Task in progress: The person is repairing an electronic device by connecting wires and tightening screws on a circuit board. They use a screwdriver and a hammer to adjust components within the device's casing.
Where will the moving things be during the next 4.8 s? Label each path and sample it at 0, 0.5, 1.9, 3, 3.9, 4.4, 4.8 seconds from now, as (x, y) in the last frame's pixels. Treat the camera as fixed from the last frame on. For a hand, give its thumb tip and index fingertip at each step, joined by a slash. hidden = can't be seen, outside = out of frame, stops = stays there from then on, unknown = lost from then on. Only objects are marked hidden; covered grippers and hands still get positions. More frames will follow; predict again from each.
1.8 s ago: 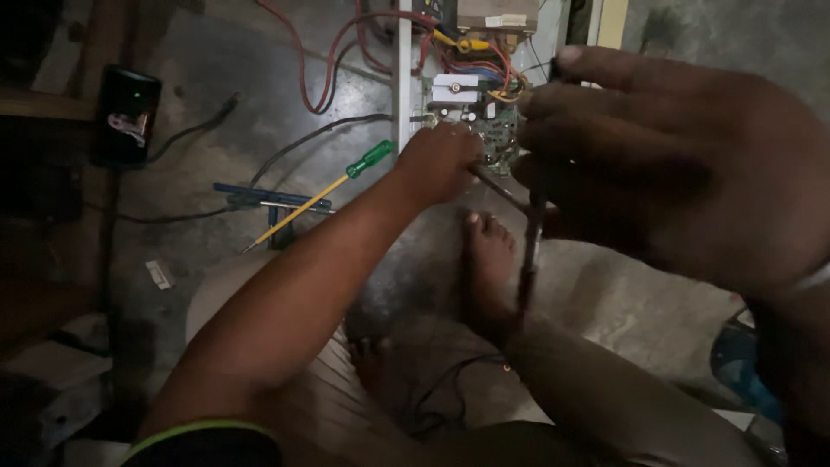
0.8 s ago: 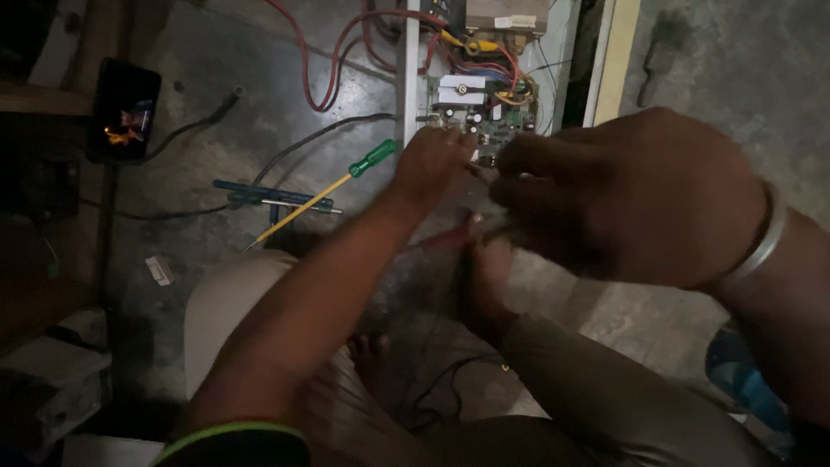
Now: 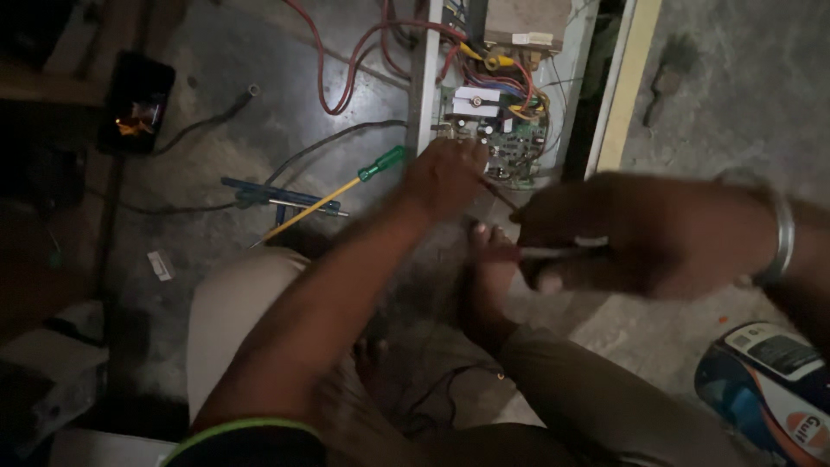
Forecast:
T-handle socket wrench with red grip: (538, 246) (530, 217) (578, 168) (521, 194) (534, 135) (547, 106) (536, 146)
left hand: (473, 172)/(473, 161) (477, 173)/(476, 158) (475, 111)/(476, 137) (436, 103)/(446, 117) (425, 100)/(416, 93) (412, 89)/(420, 96) (423, 90)/(436, 92)
right hand: (544, 295)/(542, 287) (543, 258)/(531, 237) (572, 200)/(565, 191) (539, 202)/(503, 172) (542, 152)/(510, 93) (578, 126)/(580, 103) (577, 141)/(586, 132)

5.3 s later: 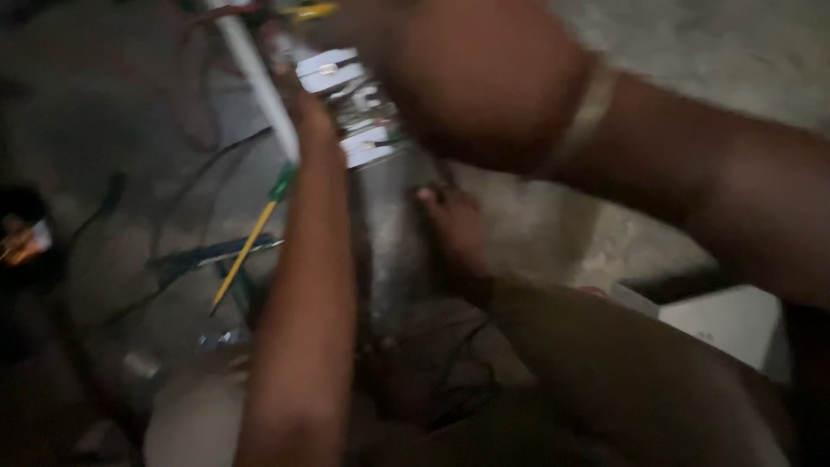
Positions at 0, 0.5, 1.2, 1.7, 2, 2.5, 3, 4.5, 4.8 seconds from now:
T-handle socket wrench with red grip: (434, 158) (423, 89) (388, 103) (375, 116) (363, 128) (408, 114) (314, 74) (396, 134) (403, 135)
left hand: (283, 70)/(299, 71) (321, 29)/(314, 76) (290, 0)/(290, 19) (326, 7)/(274, 20) (328, 5)/(271, 16) (305, 5)/(289, 23) (279, 75)/(300, 65) (346, 66)/(315, 30) (335, 51)/(326, 61)
right hand: (358, 53)/(296, 11) (415, 81)/(385, 56) (396, 111)/(339, 61) (382, 117)/(340, 92) (356, 110)/(320, 59) (362, 81)/(318, 4) (363, 86)/(350, 31) (394, 107)/(361, 82) (418, 124)/(364, 90)

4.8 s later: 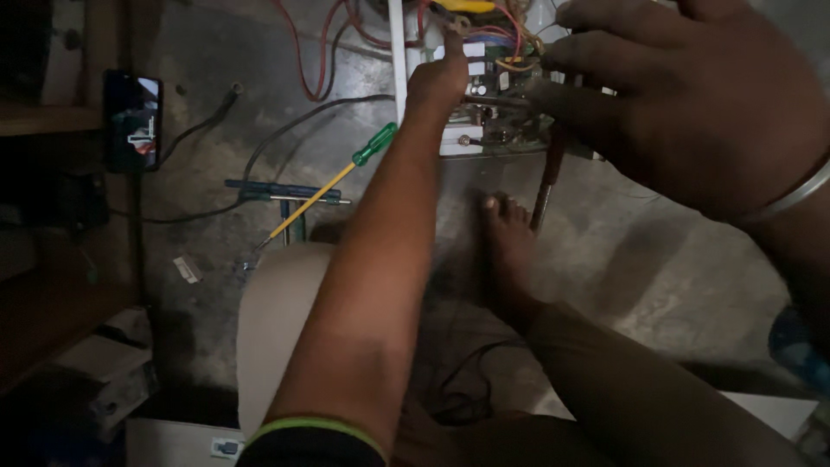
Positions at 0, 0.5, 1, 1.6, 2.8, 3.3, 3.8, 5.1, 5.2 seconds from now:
T-handle socket wrench with red grip: (556, 136) (548, 137) (511, 87) (517, 115) (531, 81) (558, 72) (561, 89) (534, 102) (529, 96)
left hand: (454, 45)/(439, 53) (458, 25)/(444, 63) (454, 21)/(456, 66) (461, 27)/(466, 51) (446, 32)/(434, 77) (442, 22)/(422, 64) (422, 15)/(428, 43) (421, 33)/(434, 72) (419, 35)/(436, 72)
right hand: (573, 130)/(536, 86) (559, 128)/(535, 80) (531, 110)/(514, 47) (493, 145)/(499, 116) (527, 112)/(538, 121) (540, 116)/(538, 95) (542, 114)/(562, 93) (500, 87)/(474, 76) (497, 95)/(469, 74)

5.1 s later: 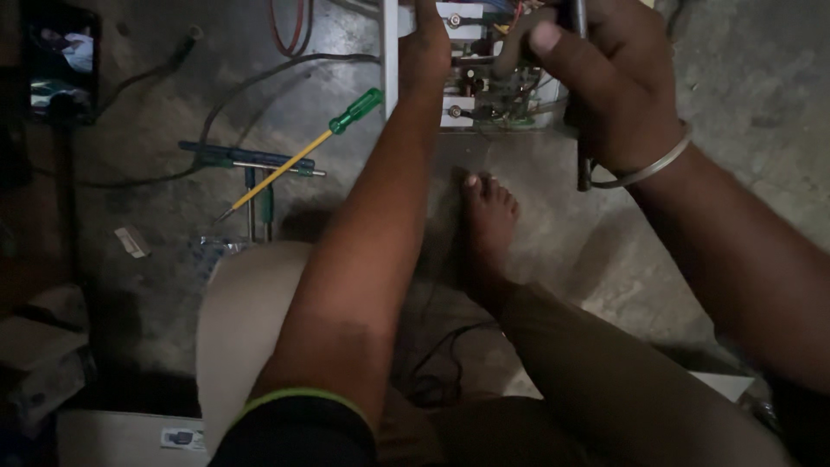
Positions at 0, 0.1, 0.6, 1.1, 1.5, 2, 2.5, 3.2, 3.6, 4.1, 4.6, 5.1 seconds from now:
T-handle socket wrench with red grip: (580, 58) (576, 52) (553, 85) (564, 56) (580, 77) (571, 104) (552, 115) (552, 118) (589, 23) (625, 59) (644, 60) (597, 52)
left hand: outside/(425, 40) outside/(427, 40) outside/(427, 33) outside/(431, 42) (435, 7)/(426, 14) (442, 33)/outside outside/(412, 43) outside (442, 2)/(438, 3) outside/(465, 26) (340, 42)/(339, 34) (354, 75)/(354, 65)
right hand: (548, 37)/(513, 26) (543, 46)/(508, 23) (551, 20)/(534, 23) (587, 26)/(580, 34) (558, 109)/(556, 62) (551, 115)/(527, 80) (547, 114)/(539, 86) (540, 136)/(509, 113) (531, 25)/(510, 44) (573, 49)/(568, 69) (599, 77)/(599, 73) (581, 84)/(595, 87)

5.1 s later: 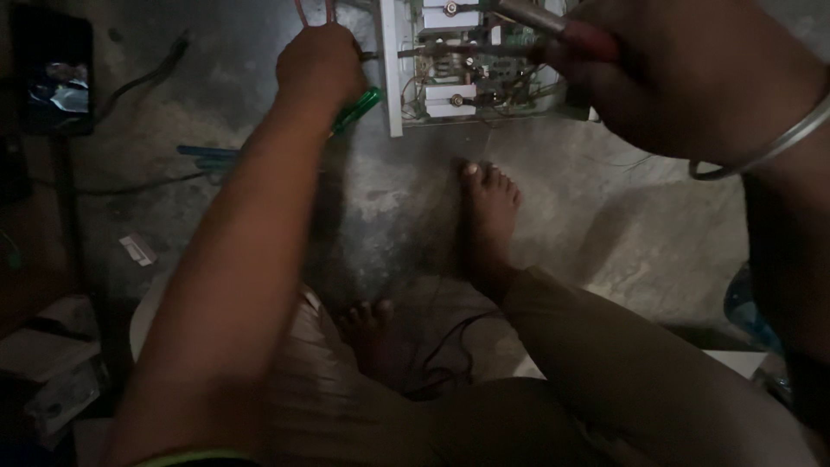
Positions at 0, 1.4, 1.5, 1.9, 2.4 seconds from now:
T-handle socket wrench with red grip: (584, 42) (531, 138) (532, 141) (573, 93) (587, 89)
left hand: (348, 75)/(348, 65) (424, 24)/(429, 37) (429, 15)/(438, 38) (422, 21)/(425, 57) (406, 18)/(429, 35)
right hand: (569, 73)/(583, 76) (479, 88)/(452, 60) (482, 113)/(471, 50) (568, 114)/(588, 37) (601, 71)/(522, 74)

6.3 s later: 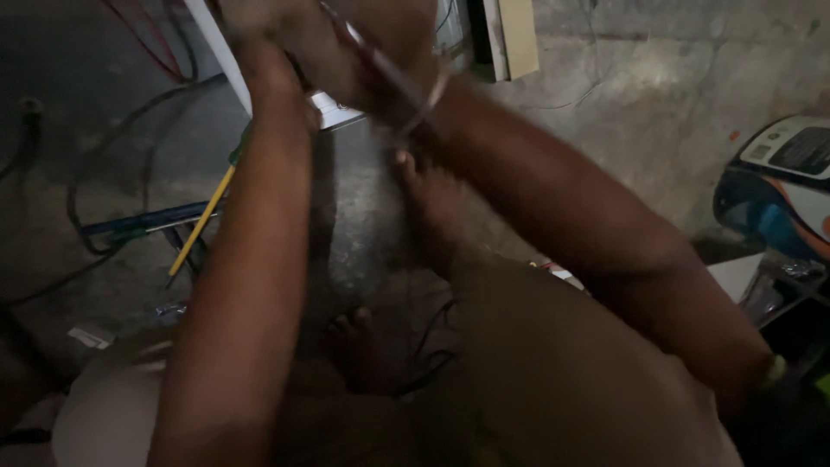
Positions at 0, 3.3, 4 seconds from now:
T-handle socket wrench with red grip: (383, 65) hidden (539, 90)
left hand: (219, 4)/(254, 2) (255, 101)/(247, 145) (257, 190)/(238, 175)

